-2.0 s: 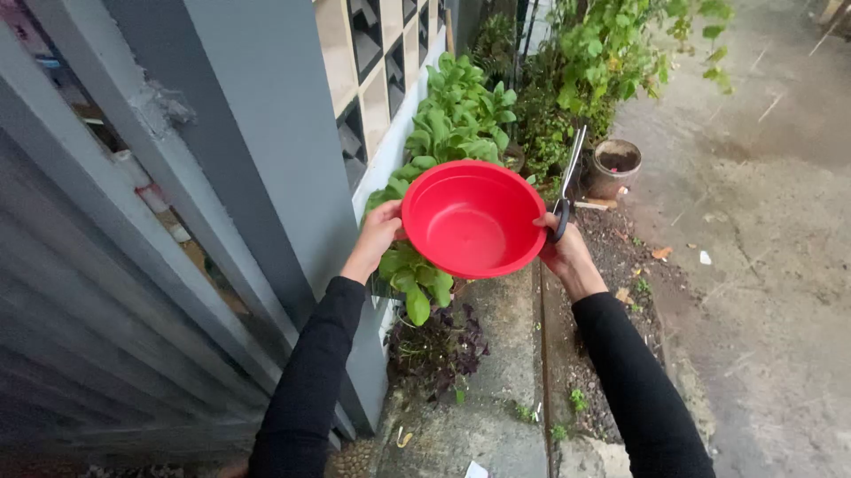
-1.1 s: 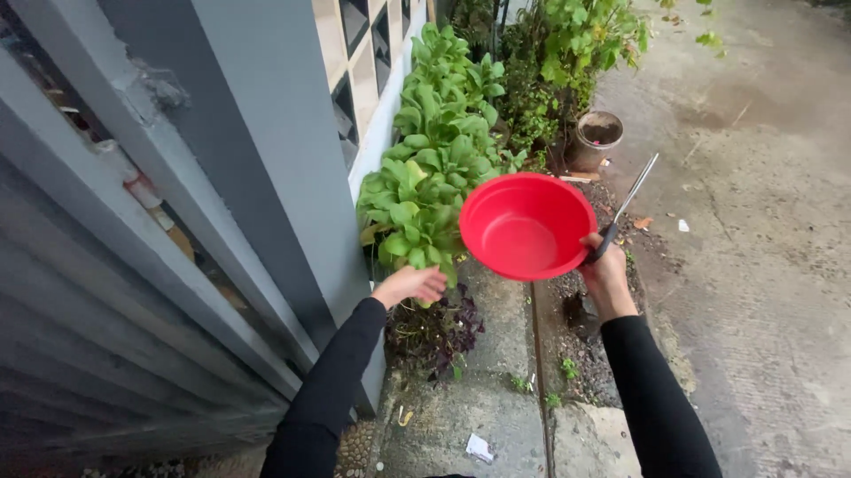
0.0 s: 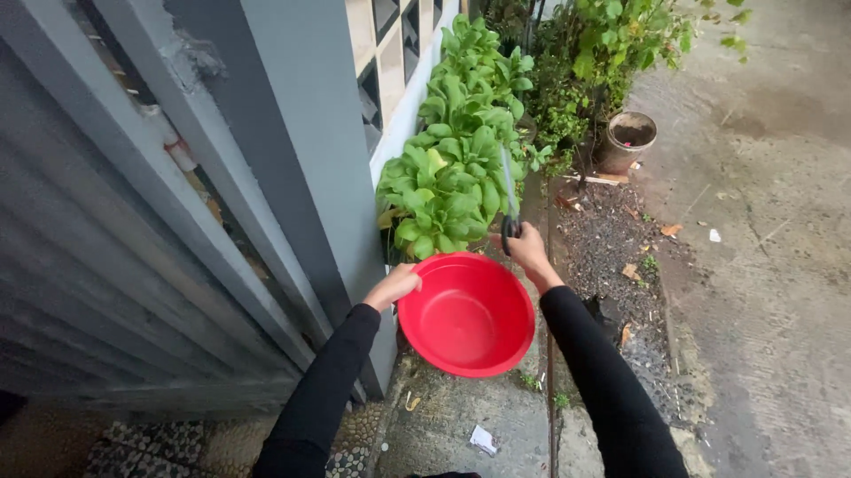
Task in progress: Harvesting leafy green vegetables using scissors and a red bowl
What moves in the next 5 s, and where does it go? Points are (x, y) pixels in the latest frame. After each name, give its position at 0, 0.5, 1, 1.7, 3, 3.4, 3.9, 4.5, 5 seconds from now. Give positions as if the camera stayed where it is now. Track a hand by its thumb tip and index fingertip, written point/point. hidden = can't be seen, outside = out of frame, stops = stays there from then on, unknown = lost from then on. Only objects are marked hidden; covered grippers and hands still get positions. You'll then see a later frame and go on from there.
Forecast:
red plastic bowl: (465, 315) (463, 271) (478, 144) (446, 132) (440, 143) (438, 141) (426, 140) stops
black-handled scissors: (511, 215) (524, 210) (573, 137) (511, 135) (498, 142) (488, 140) (489, 139) (508, 222) (475, 264)
left hand: (420, 290)/(428, 282) (412, 257)/(418, 255) (393, 154)/(406, 160) (430, 233)/(411, 214) (377, 218)/(375, 222) (354, 239)/(356, 240) (419, 200)/(421, 198) (417, 213)/(419, 218) (429, 211)/(424, 212)
right hand: (489, 239)/(506, 237) (503, 220)/(506, 224) (533, 153)/(541, 159) (485, 144)/(493, 149) (471, 152)/(479, 160) (467, 149)/(476, 162) (469, 146)/(477, 160) (487, 240)/(501, 247) (476, 288)/(492, 282)

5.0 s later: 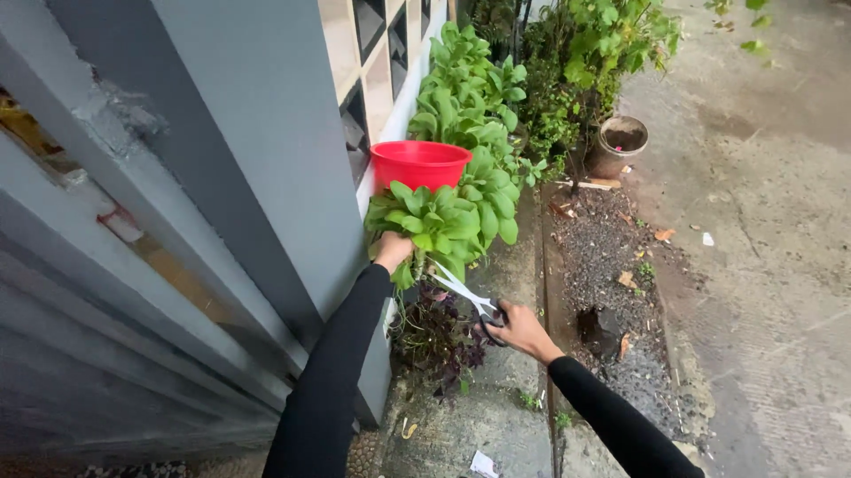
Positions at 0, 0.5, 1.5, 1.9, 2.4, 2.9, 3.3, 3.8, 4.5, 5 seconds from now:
black-handled scissors: (476, 303) (475, 289) (471, 285) (466, 272) (470, 275) (471, 277) (470, 298) (452, 303) (441, 294) (442, 296)
right hand: (478, 329)/(495, 321) (473, 311)/(489, 297) (474, 307)/(488, 291) (473, 293)/(487, 275) (473, 293)/(485, 278) (474, 294)/(484, 280) (462, 325)/(481, 327) (455, 300)/(453, 330) (441, 290)/(438, 318) (442, 292)/(439, 320)

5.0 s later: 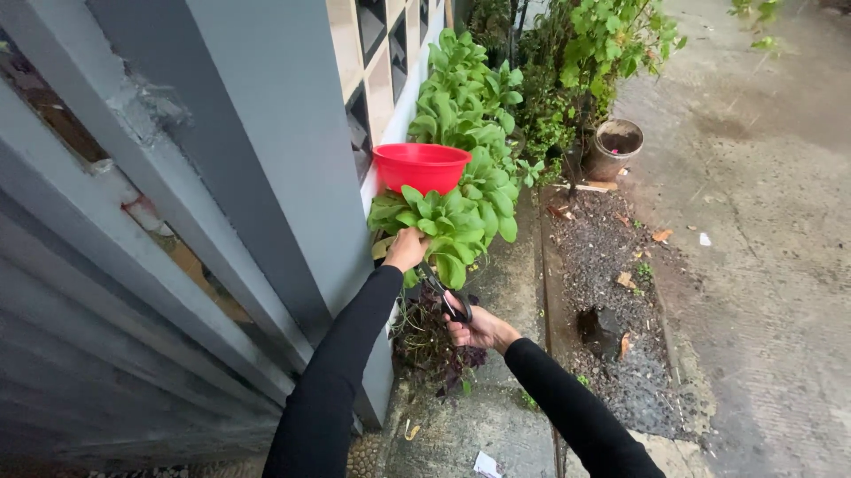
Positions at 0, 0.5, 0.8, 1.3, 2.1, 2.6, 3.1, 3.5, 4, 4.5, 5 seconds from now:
black-handled scissors: (445, 295) (448, 300) (451, 310) (487, 316) (515, 313) (492, 305) (482, 300) (483, 296) (481, 298) (487, 307) (505, 216)
withered yellow leaf: hidden hidden (420, 271) (406, 288) (425, 296) (414, 304) (414, 302) (410, 302) (403, 301) (377, 285) (398, 204)
green vegetable leaf: (451, 271) (451, 271) (451, 271) (451, 271) (451, 271) (429, 310) (442, 310) (442, 302) (432, 302) (386, 302) (433, 192)
left hand: (431, 238)/(427, 244) (433, 239)/(429, 243) (430, 238)/(429, 241) (421, 264)/(413, 266) (435, 298)/(442, 274) (433, 285)/(426, 284) (434, 287)/(425, 287) (390, 358)/(380, 355) (435, 282)/(421, 284) (407, 279)/(400, 276) (416, 166)/(412, 170)
right hand: (445, 290)/(443, 318) (448, 294)/(446, 321) (452, 309)/(454, 342) (480, 329)/(495, 340) (514, 322)/(522, 335) (488, 309)/(495, 326) (480, 305)/(483, 321) (476, 297)/(482, 316) (475, 297)/(483, 315) (490, 318)/(501, 331) (498, 245)/(507, 254)

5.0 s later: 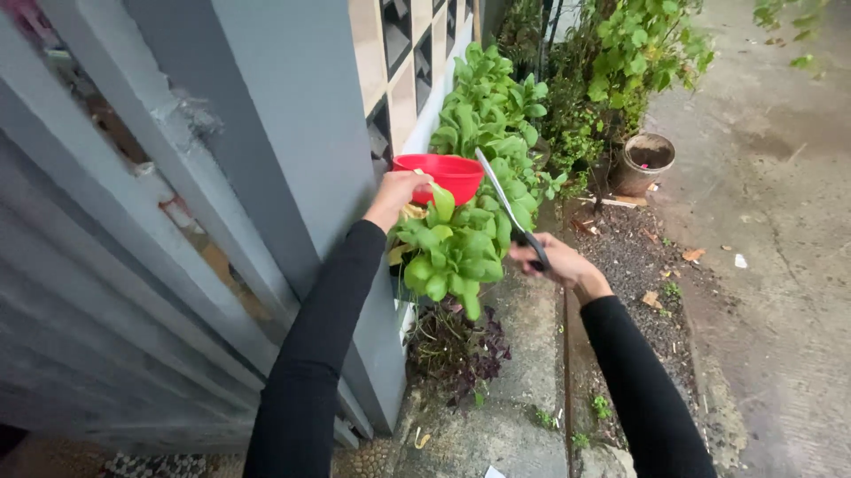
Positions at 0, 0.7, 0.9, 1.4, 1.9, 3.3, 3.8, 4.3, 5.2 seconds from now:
black-handled scissors: (516, 226) (476, 157) (476, 168) (530, 247) (529, 318) (521, 316) (502, 291) (492, 283) (498, 290)
withered yellow leaf: (414, 211) (426, 188) (420, 197) (400, 260) (428, 301) (433, 304) (433, 306) (428, 307) (420, 310)
green vegetable leaf: (443, 200) (433, 168) hidden hidden hidden hidden hidden hidden hidden
green vegetable leaf: (471, 304) (471, 304) (471, 304) (471, 304) (471, 304) (456, 310) (453, 313) (454, 313) (435, 319)
left hand: (432, 175)/(429, 179) (437, 156)/(427, 150) (428, 164)/(427, 162) (403, 243)/(401, 240) (439, 278)/(436, 277) (461, 279)/(460, 279) (394, 345)/(393, 336) (390, 385)/(387, 373) (421, 292)/(418, 282)
right hand: (508, 254)/(516, 264) (470, 174)/(471, 177) (470, 185)/(473, 188) (530, 253)/(533, 263) (533, 326)/(534, 334) (521, 322)/(528, 332) (503, 292)/(511, 301) (500, 289)/(506, 294) (507, 299)/(515, 303)

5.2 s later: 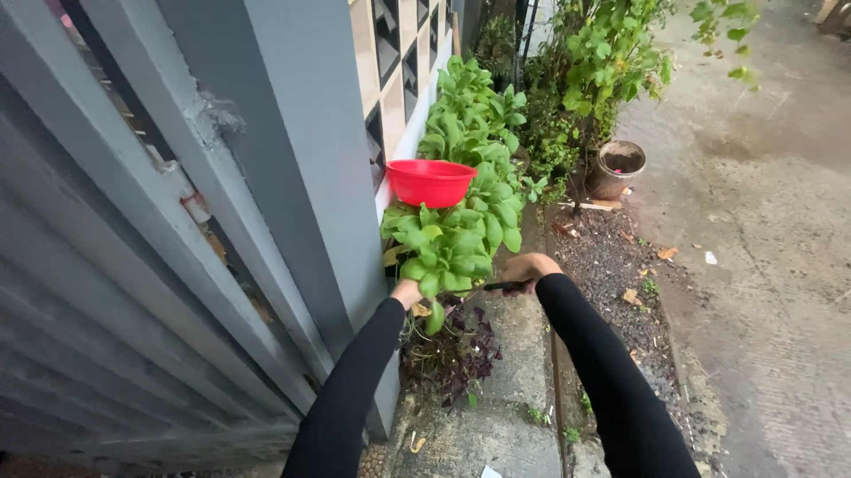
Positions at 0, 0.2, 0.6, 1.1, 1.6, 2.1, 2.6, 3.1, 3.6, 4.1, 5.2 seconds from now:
black-handled scissors: (495, 287) (520, 288) (537, 255) (513, 236) (507, 234) (516, 246) (510, 308) (496, 318) (467, 313) (470, 314) (448, 313)
withered yellow leaf: (420, 309) (393, 276) (405, 207) (423, 177) (425, 179) (405, 248) (396, 295) (410, 314) (413, 298) (415, 301) (421, 291)
green vegetable leaf: (435, 317) (397, 287) (414, 189) (428, 163) hidden hidden hidden hidden hidden hidden hidden
left hand: (421, 292)/(417, 283) (404, 273)/(401, 265) (415, 181)/(412, 175) (428, 151)/(422, 147) (432, 153)/(414, 142) (415, 222)/(413, 221) (427, 294)/(420, 282) (432, 269)/(417, 263) (418, 255)/(410, 261) (428, 267)/(419, 265) (419, 258)/(417, 260)
right hand: (503, 295)/(511, 298) (523, 300)/(540, 302) (538, 263)/(555, 271) (506, 253)/(523, 261) (500, 247)/(514, 254) (506, 252)/(520, 261) (518, 309)/(517, 330) (497, 320)/(502, 339) (467, 310)/(471, 334) (465, 313)/(470, 334) (447, 307)/(440, 335)

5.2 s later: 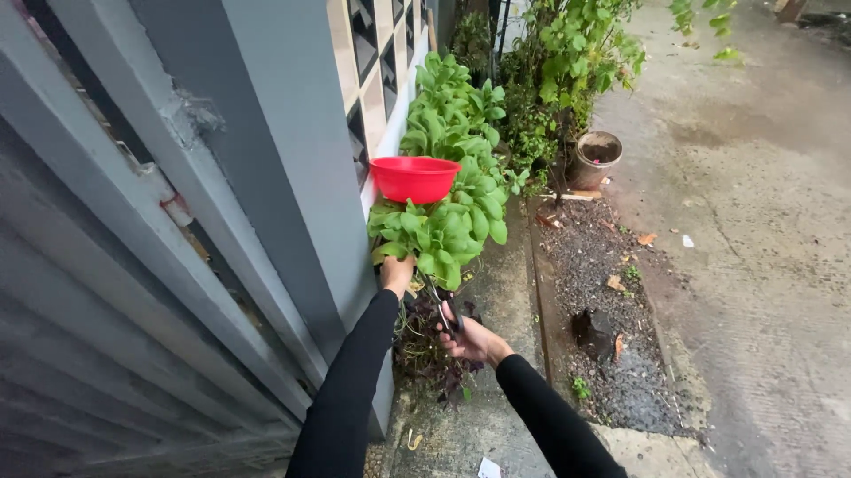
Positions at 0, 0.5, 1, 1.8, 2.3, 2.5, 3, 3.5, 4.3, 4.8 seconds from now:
black-handled scissors: (443, 307) (438, 309) (438, 311) (503, 314) (539, 252) (533, 238) (510, 225) (507, 245) (535, 286) (522, 315)
withered yellow leaf: (414, 287) (415, 284) (411, 287) (396, 236) (408, 175) (411, 160) (409, 174) (436, 228) (514, 291) (507, 386)
green vegetable leaf: (391, 251) (390, 250) (387, 248) (381, 189) (391, 137) (392, 131) (392, 147) (393, 164) stops
left hand: (410, 254)/(408, 256) (415, 258)/(412, 259) (408, 252)/(402, 257) (397, 199)/(394, 202) (402, 152)/(403, 155) (405, 143)/(407, 146) (405, 166)/(404, 171) (429, 240)/(429, 227) (509, 275)/(517, 262) (456, 291)/(459, 295)
right hand: (442, 300)/(436, 329) (432, 300)/(429, 325) (430, 302)/(430, 325) (501, 329)/(522, 332) (540, 266)/(544, 272) (534, 250)/(534, 256) (507, 238)/(511, 245) (503, 259)/(504, 265) (533, 297)/(532, 302) (523, 327)/(525, 335)

